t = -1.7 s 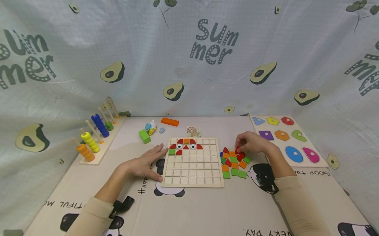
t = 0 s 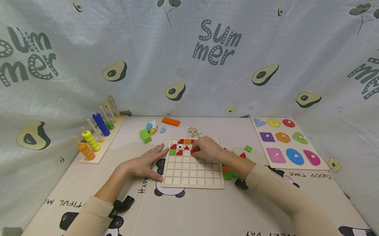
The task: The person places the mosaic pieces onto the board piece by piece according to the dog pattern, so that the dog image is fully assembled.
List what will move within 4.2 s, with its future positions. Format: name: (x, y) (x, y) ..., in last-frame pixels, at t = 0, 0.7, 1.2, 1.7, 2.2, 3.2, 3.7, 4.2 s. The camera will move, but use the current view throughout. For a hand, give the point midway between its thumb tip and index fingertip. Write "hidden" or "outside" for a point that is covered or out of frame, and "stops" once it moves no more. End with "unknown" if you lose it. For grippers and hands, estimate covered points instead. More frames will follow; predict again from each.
light green square tile: (248, 149) (248, 149) (248, 149) (246, 148) (226, 145) (200, 155) stops
right hand: (190, 154) (216, 142) (244, 149) (241, 149) (222, 145) (197, 156) (197, 155) (206, 148)

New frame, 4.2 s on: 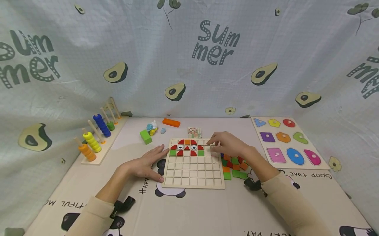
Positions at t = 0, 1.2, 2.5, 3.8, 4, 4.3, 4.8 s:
red quarter-circle tile: hidden (226, 145) (172, 158) stops
red quarter-circle tile: (243, 156) (243, 156) (243, 156) (243, 156) (243, 156) (245, 155) (231, 144)
right hand: (207, 148) (222, 145) (169, 159) (237, 153) (239, 155) (241, 155) (228, 146)

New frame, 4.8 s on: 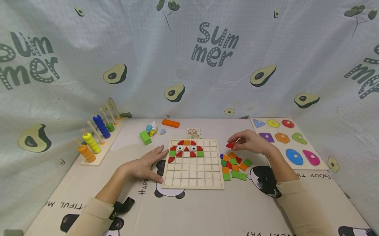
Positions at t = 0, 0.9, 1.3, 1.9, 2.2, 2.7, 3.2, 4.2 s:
red quarter-circle tile: (230, 145) (179, 159) stops
orange square tile: (232, 155) (232, 155) (232, 155) (232, 155) (232, 155) (231, 155) (228, 150) (186, 160)
right hand: (227, 146) (177, 161) (177, 161) (199, 147) (222, 148) (228, 156) (224, 148) (181, 158)

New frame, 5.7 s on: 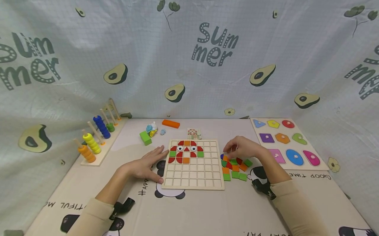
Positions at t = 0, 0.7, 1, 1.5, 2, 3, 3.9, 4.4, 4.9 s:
red quarter-circle tile: (239, 161) (238, 159) (236, 156) (215, 150) (193, 160) stops
right hand: (224, 155) (234, 160) (233, 158) (212, 150) (190, 160) (193, 157) (226, 165) stops

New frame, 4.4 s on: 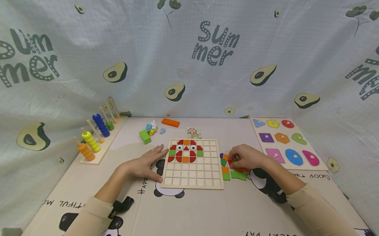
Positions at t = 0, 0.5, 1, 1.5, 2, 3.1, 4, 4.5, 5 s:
red quarter-circle tile: (230, 163) (229, 162) (213, 150) (200, 158) stops
light green square tile: hidden hidden hidden hidden hidden hidden (234, 158) (212, 154) (186, 167)
right hand: (227, 165) (225, 163) (209, 152) (196, 157) (195, 160) (200, 158) (230, 159) (209, 155) (183, 167)

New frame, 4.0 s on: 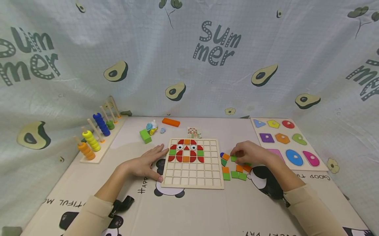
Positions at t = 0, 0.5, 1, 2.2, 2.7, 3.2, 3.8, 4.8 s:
light green square tile: (234, 159) (212, 154) (186, 167) stops
orange square tile: (226, 157) (226, 157) (226, 157) (226, 157) (226, 157) (228, 154) (221, 151) (193, 166)
right hand: (230, 160) (210, 156) (183, 168) (212, 151) (224, 157) (226, 155) (216, 153) (190, 168)

